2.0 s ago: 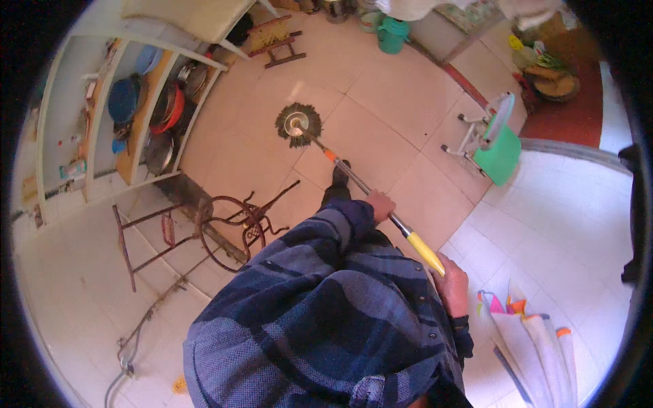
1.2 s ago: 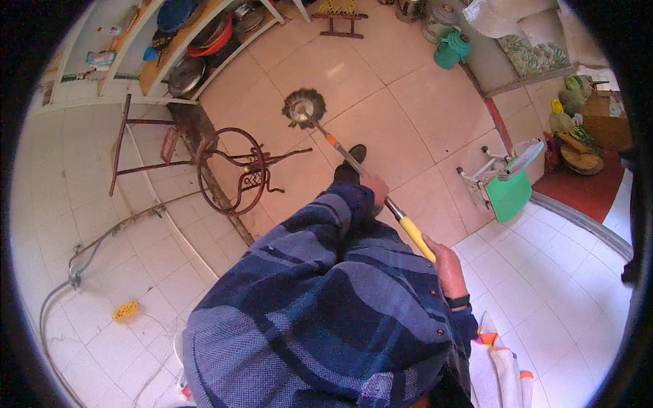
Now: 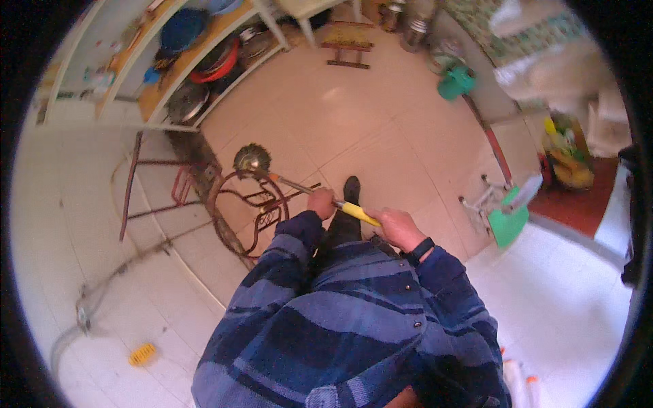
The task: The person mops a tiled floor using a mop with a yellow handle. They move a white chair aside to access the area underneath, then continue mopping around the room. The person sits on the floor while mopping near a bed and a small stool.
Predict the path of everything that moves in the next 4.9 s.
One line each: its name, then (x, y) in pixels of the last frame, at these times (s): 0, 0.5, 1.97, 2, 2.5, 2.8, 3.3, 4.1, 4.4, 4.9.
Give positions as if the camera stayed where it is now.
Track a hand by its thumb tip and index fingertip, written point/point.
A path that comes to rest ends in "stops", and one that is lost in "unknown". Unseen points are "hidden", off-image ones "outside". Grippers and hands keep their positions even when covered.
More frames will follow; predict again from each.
spin mop with yellow grip: (291, 185) (348, 207) (414, 161) (415, 163) (416, 223) (413, 223) (431, 164) (423, 142) (427, 187) (415, 152)
left hand: (336, 206)/(331, 201) (376, 230)/(373, 222) (413, 231)/(421, 218) (413, 234)/(422, 222) (398, 294)/(404, 290) (387, 284)/(392, 284) (415, 206)/(417, 198) (329, 269)/(323, 271) (334, 262)/(329, 265) (306, 244)/(307, 247)
right hand: (377, 229)/(369, 211) (434, 277)/(434, 260) (423, 275)/(435, 261) (424, 279)/(436, 265) (411, 349)/(423, 337) (401, 352)/(414, 340) (435, 287)/(446, 276) (454, 234)/(458, 217) (480, 285)/(485, 263) (561, 159)/(563, 142)

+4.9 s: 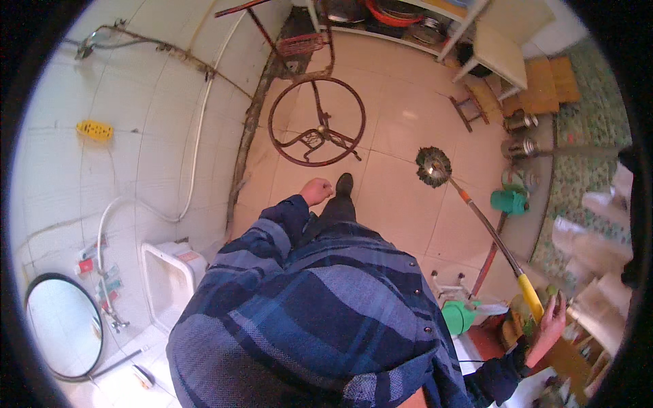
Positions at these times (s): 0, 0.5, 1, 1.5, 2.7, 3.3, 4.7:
spin mop with yellow grip: (477, 212) (489, 173) (512, 147) (524, 108) (511, 61) (519, 75) (480, 132)
dark red metal washbasin stand: (310, 82) (310, 82) (310, 82) (315, 76) outside outside (326, 11)
left hand: (333, 189)/(329, 193) (316, 110)/(316, 116) (291, 14)/(296, 21) (288, 3)/(298, 9) outside outside (289, 181)/(283, 185)
right hand: (555, 300)/(561, 294) (608, 232)/(609, 211) (623, 166)/(621, 143) (601, 88)/(604, 87) (576, 47)/(579, 50) (583, 54)/(587, 59) (607, 104)/(612, 112)

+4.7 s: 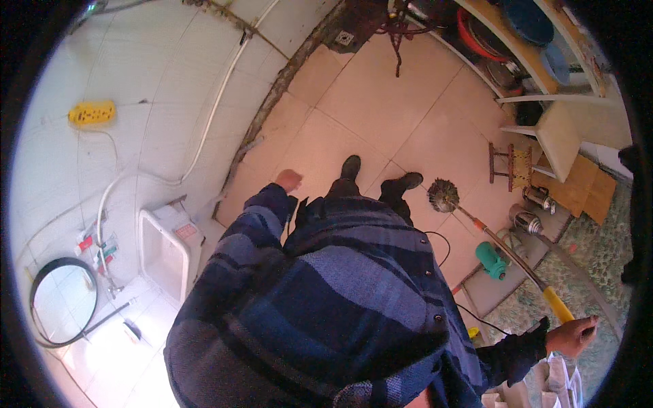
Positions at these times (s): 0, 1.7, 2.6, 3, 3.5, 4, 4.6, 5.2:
spin mop with yellow grip: (495, 239) (413, 288) (414, 293) (406, 315) (431, 315) (448, 332) (442, 342) (442, 324)
left hand: (303, 182)/(297, 184) (352, 216)/(346, 216) (392, 261)/(392, 254) (378, 301)/(393, 301) (396, 305)/(399, 301) (410, 325)/(413, 323) (402, 335)/(405, 333) (404, 312)/(405, 309)
right hand: (596, 316)/(595, 320) (346, 345)/(354, 345) (350, 331)/(357, 330) (358, 367)/(365, 367) (392, 376)/(398, 374) (393, 386)/(398, 385) (387, 395)/(390, 392) (383, 373)/(387, 372)

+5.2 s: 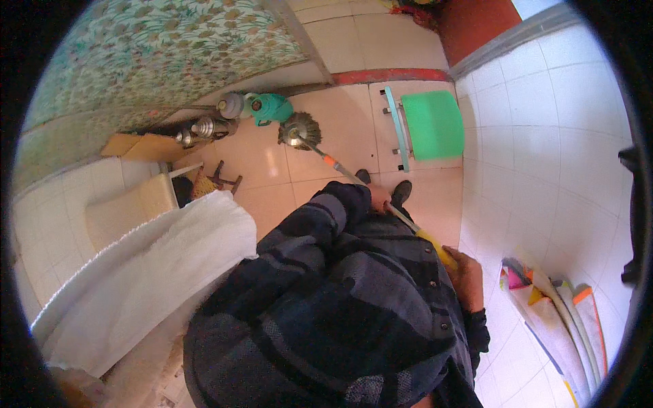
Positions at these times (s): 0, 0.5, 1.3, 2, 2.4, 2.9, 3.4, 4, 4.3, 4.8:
spin mop with yellow grip: (347, 174) (343, 171) (383, 160) (360, 156) (375, 187) (399, 228) (366, 199) (364, 214) (397, 240) (369, 245)
left hand: (383, 214)/(383, 207) (373, 219)/(374, 215) (420, 221)/(419, 212) (385, 191)/(383, 186) (395, 220)/(396, 215) (430, 267)/(428, 259) (399, 220)/(398, 217) (393, 231)/(391, 225) (432, 267)/(431, 257) (410, 255)/(409, 246)
right hand: (442, 266)/(447, 247) (434, 275)/(433, 257) (464, 292)/(472, 272) (429, 252)/(435, 230) (438, 284)/(443, 267) (469, 324)/(476, 307) (452, 278)/(455, 258) (442, 287)/(444, 270) (480, 326)/(485, 309) (459, 327)/(463, 313)

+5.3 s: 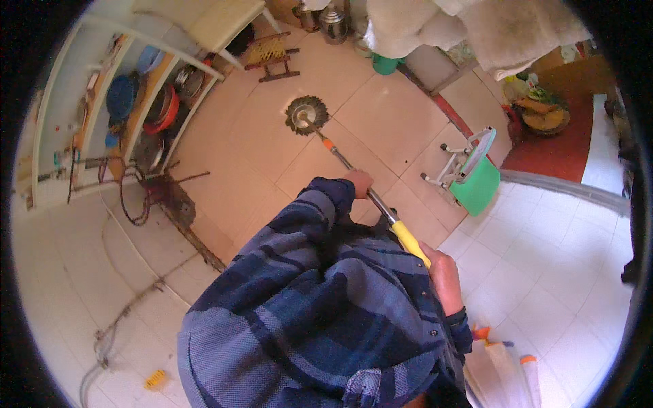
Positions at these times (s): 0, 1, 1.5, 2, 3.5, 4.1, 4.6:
spin mop with yellow grip: (344, 161) (321, 214) (274, 215) (273, 176) (261, 166) (259, 148) (264, 151)
left hand: (368, 199)/(364, 188) (369, 204)/(361, 199) (316, 194)/(310, 194) (311, 162)/(302, 169) (281, 97)/(287, 99) (306, 106)/(311, 108) (285, 53)/(287, 53)
right hand: (419, 262)/(422, 245) (429, 199)/(415, 177) (338, 176)/(327, 164) (293, 91)/(283, 94) (220, 90)/(218, 93) (251, 132)/(253, 127) (258, 138)/(259, 134)

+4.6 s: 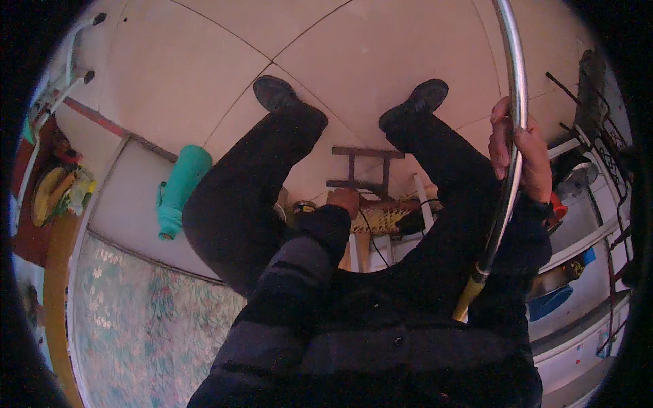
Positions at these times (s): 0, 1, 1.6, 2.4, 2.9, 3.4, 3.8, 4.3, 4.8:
spin mop with yellow grip: (514, 61) (490, 33) (462, 90) (347, 42) (343, 67) (361, 130) (315, 71) (293, 65) (421, 111)
small folding stool with woven seat: (373, 196) (383, 152) hidden hidden hidden hidden hidden hidden hidden
left hand: (352, 206)/(350, 199) (374, 147)/(372, 136) (425, 134)/(416, 109) (391, 93)/(384, 73) (430, 124)/(413, 109) (453, 169)/(444, 155) (452, 153)/(445, 143) (435, 127)/(426, 114) (431, 135)/(422, 108)
right hand: (522, 127)/(494, 115) (490, 92)/(479, 69) (452, 158)/(458, 132) (403, 142)/(397, 97) (406, 164)/(404, 124) (419, 243)/(423, 202) (399, 168)/(396, 126) (380, 151)/(370, 112) (501, 228)/(513, 204)

